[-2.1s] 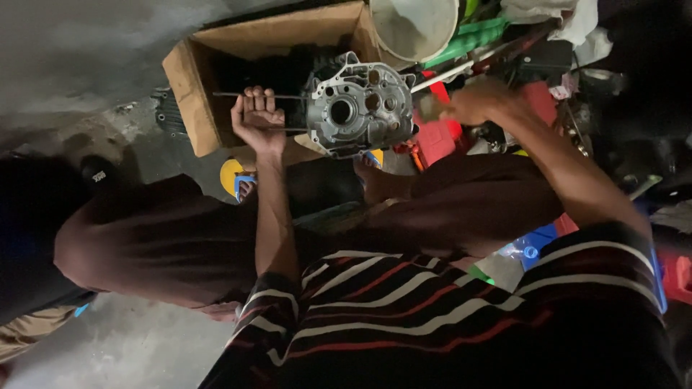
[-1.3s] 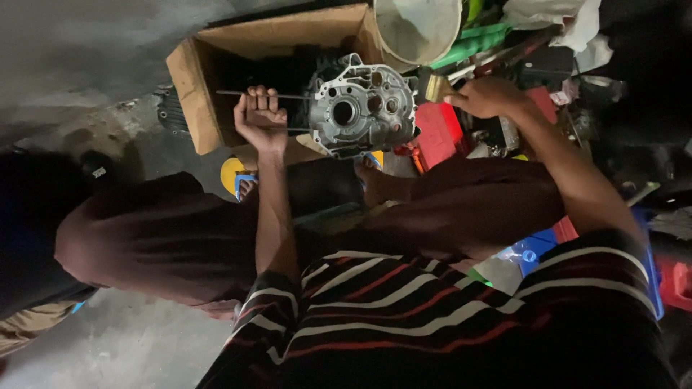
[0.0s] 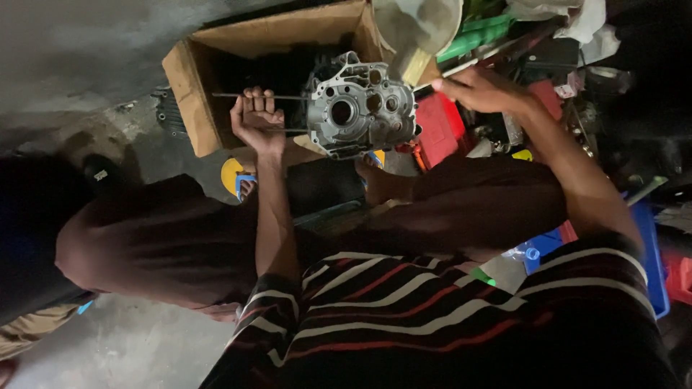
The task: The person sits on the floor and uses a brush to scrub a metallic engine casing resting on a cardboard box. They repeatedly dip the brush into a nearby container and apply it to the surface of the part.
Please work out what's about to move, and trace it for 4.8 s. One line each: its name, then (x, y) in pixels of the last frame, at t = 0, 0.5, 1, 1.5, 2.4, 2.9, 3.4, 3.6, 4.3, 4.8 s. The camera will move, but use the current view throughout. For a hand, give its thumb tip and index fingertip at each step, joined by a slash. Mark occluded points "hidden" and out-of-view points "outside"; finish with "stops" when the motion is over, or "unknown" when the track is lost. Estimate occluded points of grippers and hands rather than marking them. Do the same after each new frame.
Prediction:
wooden-handled paintbrush: (425, 71) (432, 77) (461, 96) (439, 82) (441, 80) (427, 44) (424, 78) (429, 80) (436, 78) (438, 76)
right hand: (441, 84)/(466, 103) (441, 86)/(467, 102) (464, 99)/(482, 107) (447, 89)/(476, 99) (450, 90)/(478, 104) (441, 63)/(457, 87) (443, 85)/(467, 104) (447, 89)/(469, 105) (449, 86)/(476, 103) (448, 85)/(470, 100)

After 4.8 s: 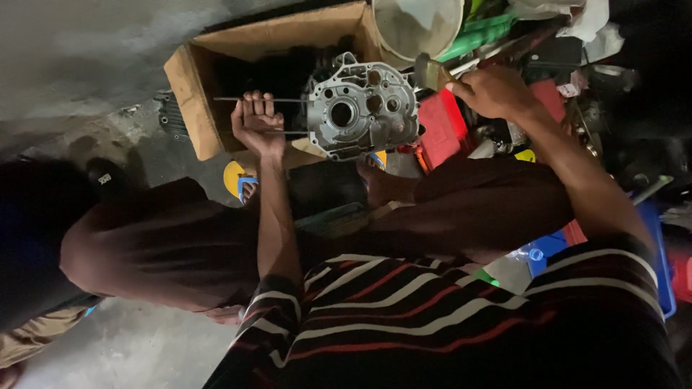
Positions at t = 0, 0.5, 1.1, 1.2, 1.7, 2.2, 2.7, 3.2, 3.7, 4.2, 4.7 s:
wooden-handled paintbrush: (440, 78) (428, 58) (442, 83) (435, 82) (437, 78) (421, 70) (452, 79) (409, 86) (400, 88) (408, 92) (406, 93)
right hand: (450, 87)/(472, 101) (446, 71)/(466, 95) (450, 87)/(471, 105) (447, 89)/(468, 102) (451, 87)/(463, 92) (439, 77)/(446, 91) (461, 85)/(483, 94) (428, 94)/(424, 80) (414, 91)/(406, 83) (420, 95)/(413, 87) (421, 95)/(412, 86)

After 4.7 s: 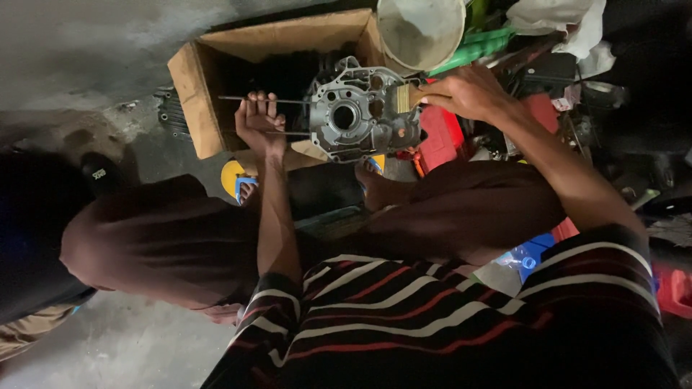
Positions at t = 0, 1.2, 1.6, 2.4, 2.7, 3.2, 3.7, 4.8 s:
wooden-handled paintbrush: (411, 97) (414, 92) (411, 85) (405, 76) (406, 78) (399, 85) (404, 69) (393, 69)
right hand: (426, 99)/(417, 90) (431, 95)/(426, 91) (425, 91)/(423, 80) (421, 78)/(430, 71) (425, 79)/(433, 73) (417, 93)/(407, 82) (404, 74)/(399, 67) (392, 78)/(389, 71)

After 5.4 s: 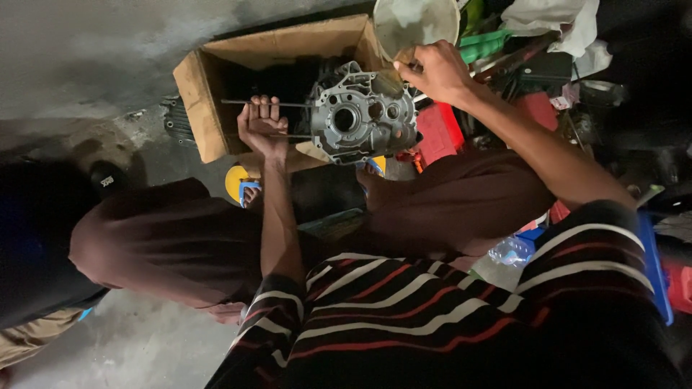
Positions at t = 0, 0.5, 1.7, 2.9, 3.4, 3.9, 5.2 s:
wooden-handled paintbrush: (397, 73) (397, 82) (398, 82) (396, 75) (398, 84) (400, 77) (404, 108)
right hand: (399, 64)/(400, 62) (401, 80)/(396, 79) (401, 82)/(398, 80) (398, 67)/(399, 73) (407, 94)/(396, 84) (402, 85)/(402, 74) (396, 97)/(434, 105)

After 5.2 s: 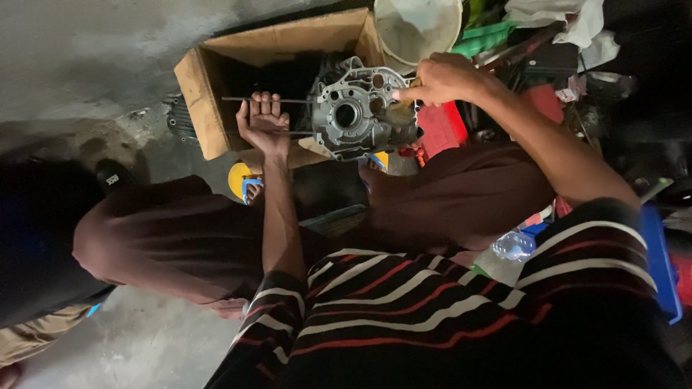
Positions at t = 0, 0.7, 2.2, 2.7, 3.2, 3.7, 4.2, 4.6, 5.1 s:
wooden-handled paintbrush: (404, 104) (397, 84) (402, 88) (405, 92) (407, 98) (409, 113) (411, 125) (410, 118) (414, 118)
right hand: (397, 92)/(435, 100) (417, 85)/(422, 81) (421, 96)/(408, 89) (425, 102)/(412, 98) (421, 107)/(413, 105) (425, 115)/(423, 118) (428, 129)/(438, 128) (432, 117)/(439, 118) (425, 128)/(432, 131)

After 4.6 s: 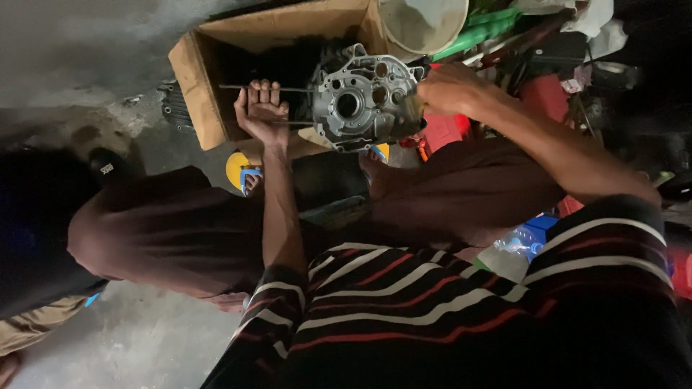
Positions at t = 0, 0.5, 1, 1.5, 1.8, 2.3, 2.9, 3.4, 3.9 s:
wooden-handled paintbrush: (412, 107) (415, 108) (417, 108) (414, 92) (405, 98) (396, 98) (388, 107) (392, 105) (427, 92)
right hand: (434, 107)/(442, 108) (426, 118)/(434, 121) (430, 107)/(447, 113) (426, 97)/(447, 100) (418, 100)/(438, 108) (419, 101)/(429, 104) (412, 106)/(370, 92) (415, 108)/(421, 109) (439, 94)/(457, 98)

